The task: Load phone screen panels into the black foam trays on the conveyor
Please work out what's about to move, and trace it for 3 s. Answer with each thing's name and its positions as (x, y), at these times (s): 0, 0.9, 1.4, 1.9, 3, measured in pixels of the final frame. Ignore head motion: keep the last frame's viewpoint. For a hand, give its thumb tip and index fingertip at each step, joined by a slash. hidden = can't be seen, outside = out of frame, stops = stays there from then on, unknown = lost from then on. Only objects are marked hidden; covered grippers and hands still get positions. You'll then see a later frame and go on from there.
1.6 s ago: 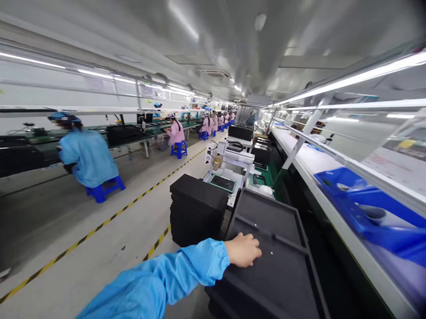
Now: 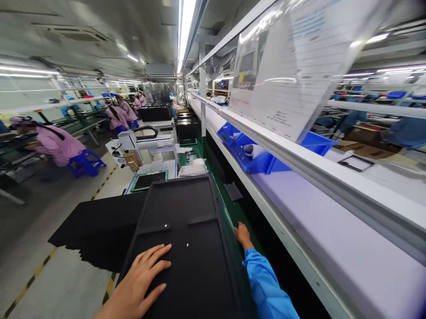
black phone screen panel: (233, 191) (234, 194) (238, 200) (261, 249) hidden
left hand: (162, 281)/(171, 268) (154, 293)/(171, 266) (160, 283)/(172, 263) (187, 258)/(193, 243) unknown
right hand: (236, 228)/(238, 223) (235, 207)/(237, 202) (247, 215)/(247, 212) (272, 268)/(272, 265) unknown

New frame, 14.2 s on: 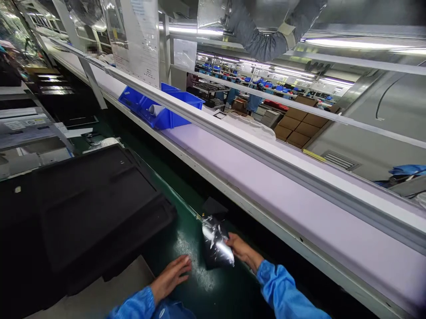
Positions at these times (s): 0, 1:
black phone screen panel: (217, 243) (186, 263)
black phone screen panel: (214, 207) (223, 209)
right hand: (218, 245)/(216, 244) (226, 213)/(221, 208)

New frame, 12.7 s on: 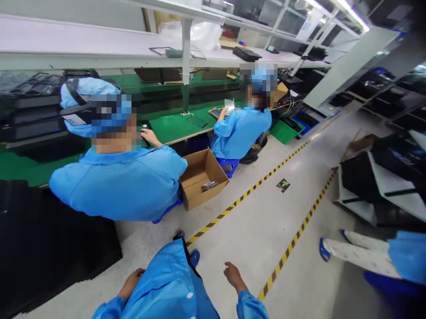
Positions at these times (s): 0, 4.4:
right hand: (223, 271)/(220, 265) outside

